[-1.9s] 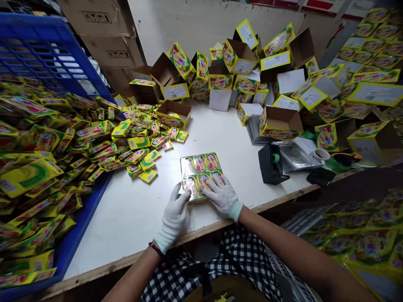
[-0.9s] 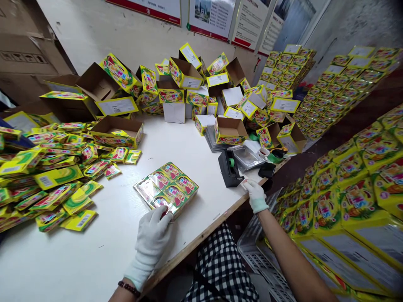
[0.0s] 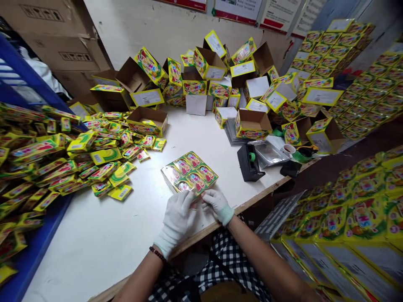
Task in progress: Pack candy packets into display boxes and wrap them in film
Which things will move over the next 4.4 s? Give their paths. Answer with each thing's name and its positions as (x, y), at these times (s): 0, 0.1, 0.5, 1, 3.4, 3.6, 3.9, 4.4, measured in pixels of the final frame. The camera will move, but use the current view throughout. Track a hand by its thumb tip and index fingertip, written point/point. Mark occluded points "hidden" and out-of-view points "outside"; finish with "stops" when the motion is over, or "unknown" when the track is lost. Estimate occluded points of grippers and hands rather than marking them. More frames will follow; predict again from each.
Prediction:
left hand: (194, 204)/(196, 193) (200, 203)/(200, 193) (197, 195)/(195, 194) (195, 197)/(195, 200) unknown

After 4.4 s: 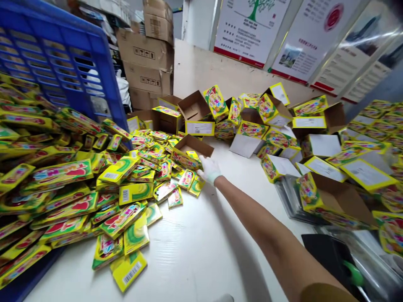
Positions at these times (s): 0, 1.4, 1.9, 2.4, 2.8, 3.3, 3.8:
open cardboard display box: (191, 154) outside outside stops
yellow candy packet: (129, 270) (129, 270) (129, 270) (129, 270) (129, 270) (118, 273) outside
left hand: (224, 295)/(226, 292) outside outside outside outside (121, 297)/(106, 282) outside
right hand: (201, 170)/(201, 161) outside outside outside outside outside outside

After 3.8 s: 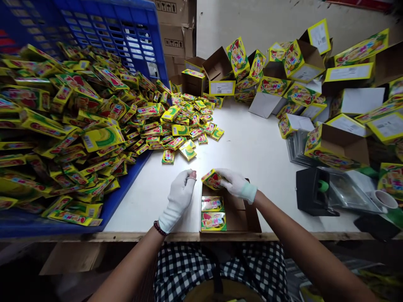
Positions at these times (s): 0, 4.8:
yellow candy packet: (212, 179) (214, 189)
yellow candy packet: (168, 156) (186, 154)
left hand: (197, 175)/(199, 176) (184, 154)/(184, 153)
right hand: (216, 181)/(209, 174) (234, 203)/(232, 199)

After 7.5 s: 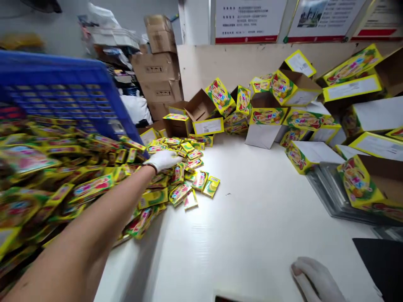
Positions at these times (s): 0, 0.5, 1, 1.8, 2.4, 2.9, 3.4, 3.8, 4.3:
yellow candy packet: hidden hidden hidden hidden hidden (214, 301) (220, 285) outside outside
yellow candy packet: hidden hidden (195, 289) (195, 289) (195, 289) (195, 289) (195, 289) (195, 289) (204, 301)
right hand: (301, 275)/(299, 268) (298, 273)/(295, 265) (297, 269)/(292, 267) (326, 286)/(306, 265) outside/(320, 286) outside outside outside outside

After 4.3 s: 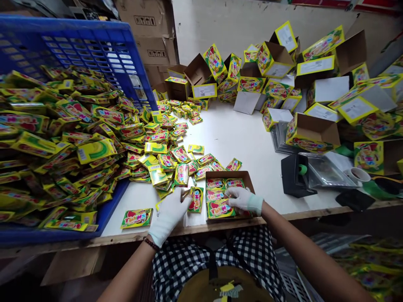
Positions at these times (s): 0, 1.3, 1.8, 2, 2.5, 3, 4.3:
yellow candy packet: (196, 200) (214, 198) stops
yellow candy packet: hidden (168, 207) (204, 194) (214, 181) (211, 184) stops
yellow candy packet: (157, 174) (157, 174) (157, 174) (157, 174) (155, 175) (183, 180) (236, 210)
left hand: (189, 194)/(186, 194) (174, 214)/(161, 199) (195, 195)/(203, 193) (201, 189)/(199, 182) (167, 180)/(150, 173) (181, 187)/(180, 179) (190, 181)/(180, 168)
right hand: (228, 202)/(225, 199) (217, 197)/(216, 192) (213, 191)/(208, 180) (223, 180)/(223, 172) (222, 188)/(214, 181) (215, 191)/(208, 186) (239, 211)/(233, 202)

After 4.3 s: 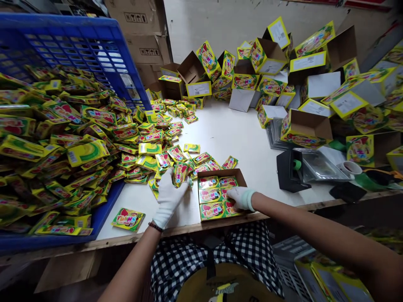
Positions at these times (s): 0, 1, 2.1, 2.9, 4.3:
yellow candy packet: (181, 174) (228, 192) (231, 193) hidden hidden
yellow candy packet: hidden (185, 183) (226, 182) (226, 181) (229, 181)
left hand: (185, 180)/(175, 168) (182, 190)/(179, 178) (226, 207)/(223, 203) (227, 207)/(224, 206) (214, 194)/(205, 180)
right hand: (235, 208)/(230, 200) (232, 192)/(228, 187) (230, 176)/(227, 176) (229, 184)/(222, 181) (222, 198)/(219, 185)

